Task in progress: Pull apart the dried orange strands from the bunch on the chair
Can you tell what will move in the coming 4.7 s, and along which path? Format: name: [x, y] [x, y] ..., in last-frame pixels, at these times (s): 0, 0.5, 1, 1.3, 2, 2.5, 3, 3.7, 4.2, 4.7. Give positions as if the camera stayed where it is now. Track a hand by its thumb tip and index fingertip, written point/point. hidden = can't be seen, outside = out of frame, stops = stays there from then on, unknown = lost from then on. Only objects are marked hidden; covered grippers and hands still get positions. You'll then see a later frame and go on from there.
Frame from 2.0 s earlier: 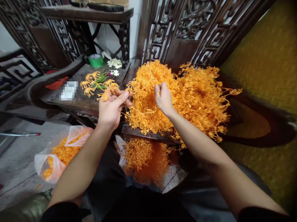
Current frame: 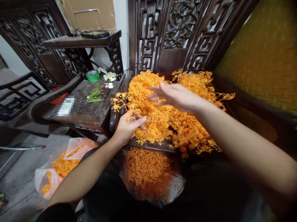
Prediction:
orange branching sprig: [129, 112] [136, 119] [135, 115] [134, 116] [132, 121] [142, 133] [142, 127] [158, 138] [154, 149] [159, 142]
left hand: [149, 118]/[141, 118] [157, 130]/[146, 132] [153, 126]/[138, 128] [151, 122]/[137, 126] [149, 137]/[134, 136] [160, 147]/[148, 143] [160, 138]/[154, 140] [174, 149]/[161, 147] [165, 150]/[145, 141] [172, 149]/[152, 142]
right hand: [154, 89]/[150, 90] [172, 112]/[175, 120] [179, 110]/[174, 112] [174, 110]/[166, 123] [170, 111]/[162, 124] [171, 116]/[166, 121] unknown

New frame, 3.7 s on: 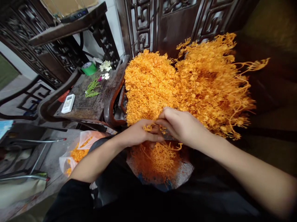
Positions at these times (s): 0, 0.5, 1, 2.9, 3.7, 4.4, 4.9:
orange branching sprig: [151, 129] [145, 142] [151, 134] [150, 150] [146, 165] [155, 170] [161, 159]
left hand: [168, 141]/[154, 139] [155, 143]/[136, 133] [163, 141]/[144, 134] [158, 159]/[147, 149] [149, 173]/[145, 168] [147, 178]/[152, 174] [150, 162]/[156, 160]
right hand: [156, 120]/[160, 122] [186, 92]/[190, 95] [170, 100]/[164, 106] [188, 71]/[188, 86] [155, 115]/[155, 110] [130, 74]/[134, 59] [170, 42]/outside

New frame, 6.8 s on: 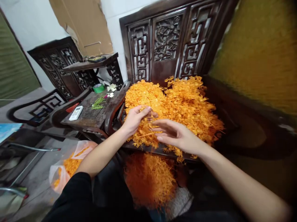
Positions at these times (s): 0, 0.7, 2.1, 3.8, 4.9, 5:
orange branching sprig: [148, 126] [126, 132] [132, 136] [124, 140] [121, 141] [123, 140]
left hand: [153, 108]/[153, 112] [134, 118]/[133, 125] [140, 127]/[136, 132] [130, 133]/[128, 136] [127, 132]/[123, 138] [130, 130]/[129, 133]
right hand: [158, 135]/[154, 123] [137, 109]/[137, 109] [152, 97]/[157, 105] unknown

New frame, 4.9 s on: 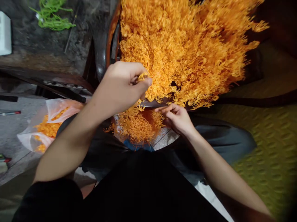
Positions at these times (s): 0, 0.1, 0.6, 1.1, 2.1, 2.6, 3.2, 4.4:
orange branching sprig: [138, 99] [141, 96] [156, 65] [174, 58] [204, 52] [227, 36] [164, 24] [161, 13]
left hand: [150, 80]/[144, 93] [156, 76]/[154, 82] [159, 58]/[162, 41] [180, 55]/[168, 28] [213, 44]/[195, 32] [261, 17]/[212, 24] outside/[160, 2] [196, 11]/[159, 12]
right hand: [161, 109]/[166, 112] [171, 101]/[179, 104] [166, 43]/[165, 41] [183, 40]/[177, 44] [261, 6]/[213, 38] [247, 28]/[227, 36] [251, 9]/[227, 24] [227, 28]/[227, 27]

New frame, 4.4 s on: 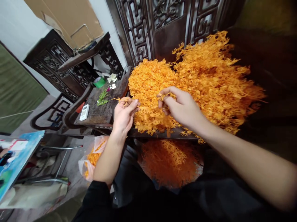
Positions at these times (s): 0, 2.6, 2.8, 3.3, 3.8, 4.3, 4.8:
orange branching sprig: [129, 104] [119, 108] [117, 110] [145, 118] [154, 117] [153, 120] [153, 120]
left hand: [140, 101]/[131, 101] [126, 104]/[121, 105] [124, 106]/[120, 107] [139, 118]/[135, 104] [150, 116]/[150, 119] [150, 113]/[148, 122] [152, 122]/[149, 129]

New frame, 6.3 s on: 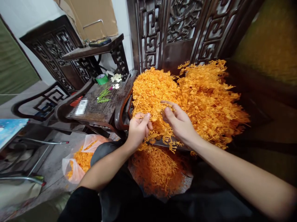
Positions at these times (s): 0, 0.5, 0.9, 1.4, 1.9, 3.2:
orange branching sprig: [149, 128] [125, 116] [132, 109] [133, 104] [142, 108] [146, 111]
left hand: [151, 112]/[148, 120] [133, 109]/[130, 115] [141, 101]/[137, 107] [140, 97]/[137, 104] [144, 99]/[141, 107] [146, 102]/[145, 107]
right hand: [166, 107]/[159, 103] [180, 105]/[176, 106] [156, 105]/[161, 116] [163, 100]/[161, 101] [158, 100]/[161, 110] [147, 109]/[146, 110]

